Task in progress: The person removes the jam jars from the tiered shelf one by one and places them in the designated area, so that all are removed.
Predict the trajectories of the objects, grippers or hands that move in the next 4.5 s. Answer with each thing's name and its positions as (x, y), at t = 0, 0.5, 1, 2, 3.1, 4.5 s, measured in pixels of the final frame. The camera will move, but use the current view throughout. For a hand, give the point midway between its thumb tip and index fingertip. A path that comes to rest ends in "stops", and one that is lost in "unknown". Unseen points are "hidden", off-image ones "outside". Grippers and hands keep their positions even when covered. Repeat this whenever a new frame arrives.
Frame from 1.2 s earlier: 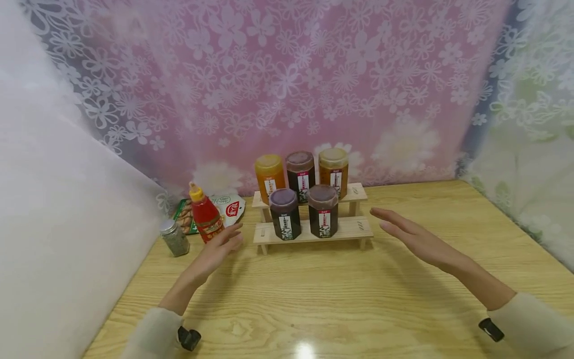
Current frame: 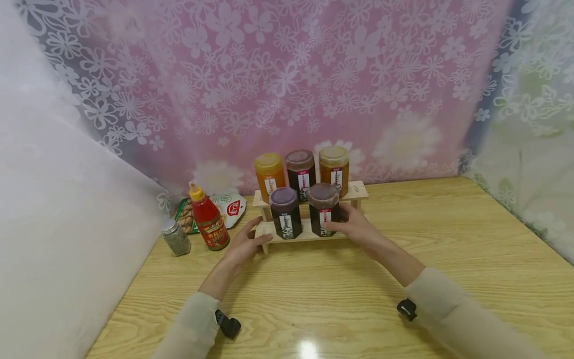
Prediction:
dark red jam jar: (324, 209) (325, 209) (340, 214) (386, 213) (435, 214) (443, 206)
right hand: (331, 213) (325, 211) (340, 219) (385, 214) (442, 210) (449, 198)

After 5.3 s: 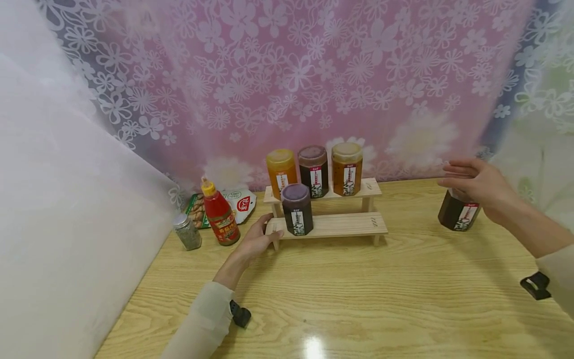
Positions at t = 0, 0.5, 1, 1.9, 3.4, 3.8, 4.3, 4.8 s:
dark purple jam jar: (297, 209) (297, 209) (297, 209) (297, 209) (303, 213) (319, 217) (354, 208) (405, 207)
right hand: (444, 170) (398, 179) (365, 195) (322, 212) (304, 214) (317, 217) (353, 208) (402, 204)

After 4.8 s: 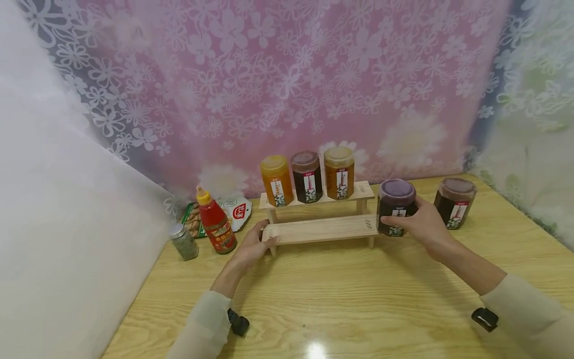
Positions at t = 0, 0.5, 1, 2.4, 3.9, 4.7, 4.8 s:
dark purple jam jar: (396, 207) (410, 207) (415, 209) (412, 200) stops
amber jam jar with pale lid: (339, 173) (339, 173) (339, 173) (339, 173) (340, 172) (347, 176) (350, 178)
right hand: (394, 205) (416, 201) (421, 202) (413, 185) (341, 171) (347, 175) (350, 177)

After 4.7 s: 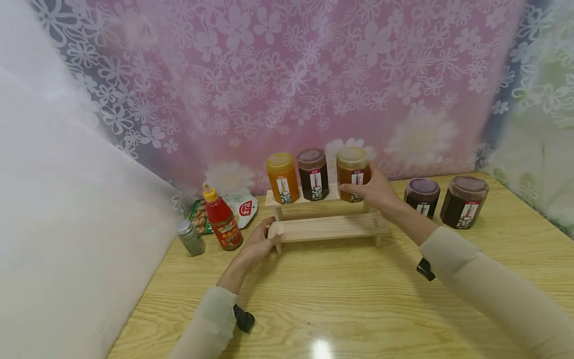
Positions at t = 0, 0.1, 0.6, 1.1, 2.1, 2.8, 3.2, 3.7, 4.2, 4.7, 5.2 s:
amber jam jar with pale lid: (353, 175) (357, 176) (378, 183) (405, 203) (484, 230) (486, 229) stops
right hand: (354, 173) (357, 175) (375, 180) (407, 200) (482, 227) unknown

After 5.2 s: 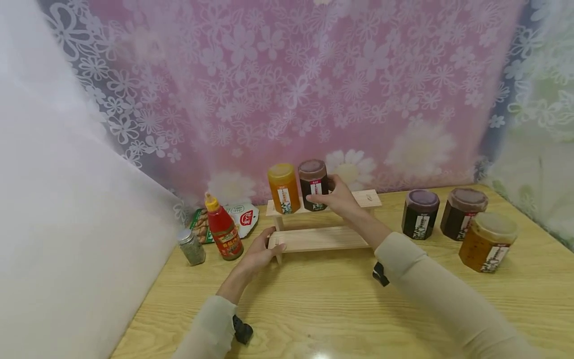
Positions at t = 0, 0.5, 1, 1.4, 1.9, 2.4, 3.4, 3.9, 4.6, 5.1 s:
dark red jam jar: (313, 184) (319, 187) (333, 194) (350, 205) (376, 216) (406, 224) (428, 237) (427, 235) stops
right hand: (321, 186) (322, 189) (335, 195) (350, 204) (384, 210) (416, 216) (434, 228) (434, 223) (403, 195) (363, 195)

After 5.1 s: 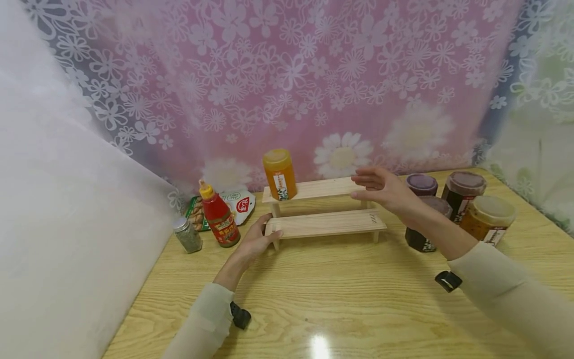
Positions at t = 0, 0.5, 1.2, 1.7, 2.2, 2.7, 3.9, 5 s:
orange jam jar with yellow lid: (280, 175) (280, 175) (280, 174) (285, 177) (302, 182) (321, 193) (425, 247) (474, 253)
right hand: (361, 182) (332, 178) (289, 175) (288, 176) (304, 182) (322, 192) (427, 239) (481, 239)

